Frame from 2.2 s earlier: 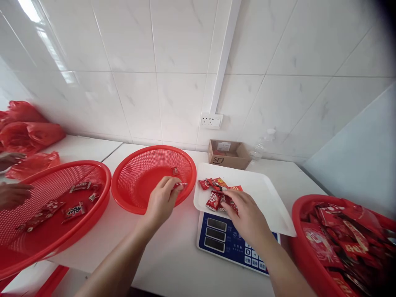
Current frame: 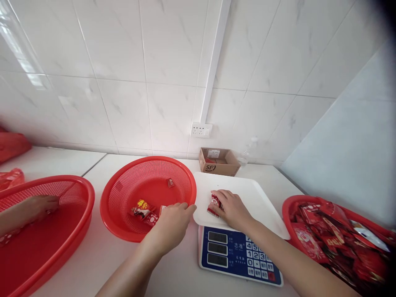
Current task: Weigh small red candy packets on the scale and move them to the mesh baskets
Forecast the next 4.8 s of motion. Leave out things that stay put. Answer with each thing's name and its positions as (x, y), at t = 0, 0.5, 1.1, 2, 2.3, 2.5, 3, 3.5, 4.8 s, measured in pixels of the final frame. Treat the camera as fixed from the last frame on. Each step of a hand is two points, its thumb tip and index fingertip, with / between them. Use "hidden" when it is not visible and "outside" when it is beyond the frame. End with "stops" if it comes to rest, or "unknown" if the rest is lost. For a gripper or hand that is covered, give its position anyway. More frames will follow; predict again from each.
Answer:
red mesh basket: (148, 199) (148, 200) (148, 199) (144, 195) (144, 174) (143, 171) stops
bunch of red candy packets: (218, 205) (222, 195) (145, 180) stops
small red candy with yellow lettering: hidden hidden hidden hidden hidden hidden hidden (272, 221) (220, 215)
left hand: (185, 217)/(194, 213) (186, 219)/(196, 212) (186, 220)/(195, 212) (181, 211)/(192, 206) (165, 185)/(169, 181) (185, 190)/(183, 181) (209, 208)/(208, 197) (211, 210)/(211, 199) (210, 212)/(212, 201)
right hand: (209, 204)/(210, 195) (211, 183)/(213, 182) (215, 202)/(216, 189) (203, 198)/(199, 182) (292, 227)/(283, 210) (337, 271)/(322, 246) (342, 269)/(313, 246) (271, 214)/(266, 206) (321, 212)/(315, 202)

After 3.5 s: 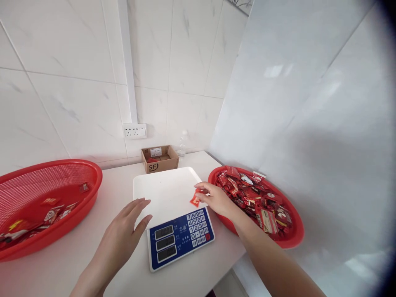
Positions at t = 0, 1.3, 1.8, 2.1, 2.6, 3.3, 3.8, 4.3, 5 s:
small red candy with yellow lettering: (196, 199) (158, 215) stops
small red candy with yellow lettering: hidden hidden (174, 203) (176, 211) stops
red candy packet with white logo: hidden (227, 176) (169, 192) (168, 191) (173, 200) stops
dark red candy packet: hidden hidden hidden hidden hidden hidden (211, 185) (175, 189) (162, 196)
left hand: (148, 214)/(149, 202) (148, 216)/(151, 204) (149, 223)/(153, 207) (151, 225)/(157, 210) (155, 225)/(155, 208) (149, 214)/(150, 202) (148, 216)/(152, 207) (152, 223)/(157, 215) (148, 219)/(151, 210)
right hand: (198, 192)/(195, 187) (224, 178)/(221, 172) (169, 193)/(165, 185) (173, 190)/(167, 182) (175, 200)/(173, 189) (234, 200)/(227, 193) (211, 189)/(206, 184) (172, 193)/(166, 188) (187, 195)/(184, 193)

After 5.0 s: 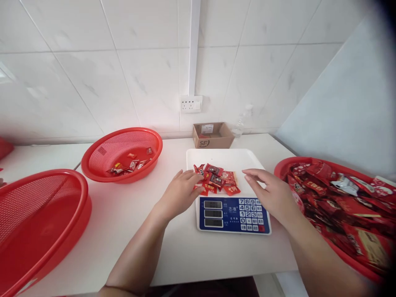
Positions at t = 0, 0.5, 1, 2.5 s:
left hand: (201, 187)/(204, 180) (197, 180)/(202, 177) (200, 192)/(202, 192) (229, 190)/(223, 170)
right hand: (247, 176)/(242, 173) (287, 198)/(282, 192) (290, 201)/(283, 197) (286, 205)/(281, 198)

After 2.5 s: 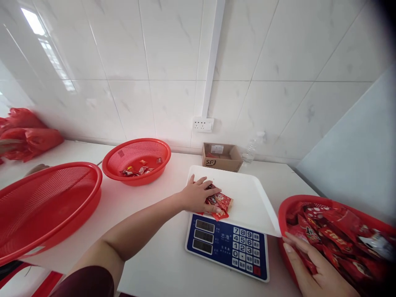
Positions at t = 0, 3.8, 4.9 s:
red mesh basket: (45, 206) (45, 206) (128, 180)
left hand: (222, 212)/(221, 191) (170, 203)/(174, 195) (156, 196)/(156, 192)

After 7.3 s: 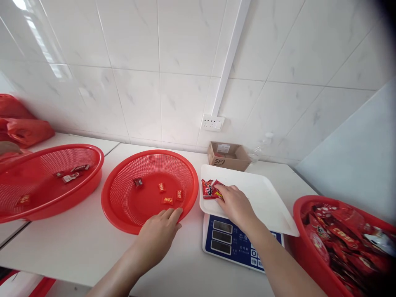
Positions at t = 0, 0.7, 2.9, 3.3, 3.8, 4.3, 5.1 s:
red mesh basket: (150, 191) (152, 191) (168, 167) stops
left hand: (177, 223)/(181, 217) (176, 223)/(181, 216) (168, 181)/(169, 176) (221, 192)/(220, 180) (214, 193)/(213, 183) (215, 194)/(214, 184) (216, 197)/(217, 187)
right hand: (221, 197)/(216, 187) (210, 193)/(202, 189) (340, 259)/(325, 239) (322, 240)/(318, 219) (310, 227)/(306, 213) (346, 218)/(336, 221) (303, 229)/(301, 228)

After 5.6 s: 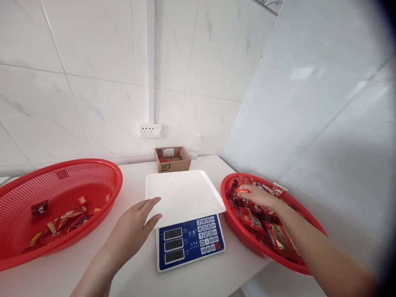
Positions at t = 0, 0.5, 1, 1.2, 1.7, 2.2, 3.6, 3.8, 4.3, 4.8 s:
handful of small red candies: hidden (235, 197) (191, 196) (172, 204) (172, 204) (172, 204) (172, 204) (172, 204) (172, 204) (161, 213)
red candy packets with dark print: hidden hidden hidden hidden hidden (248, 208) (179, 210) (186, 196) (180, 199) (180, 208)
left hand: (158, 212)/(159, 199) (158, 214)/(160, 201) (160, 216)/(163, 202) (160, 218)/(164, 202) (165, 226)/(168, 206) (165, 226)/(166, 207) (160, 227)/(165, 212) (161, 226)/(165, 208) (164, 226)/(166, 208) (166, 226)/(166, 207)

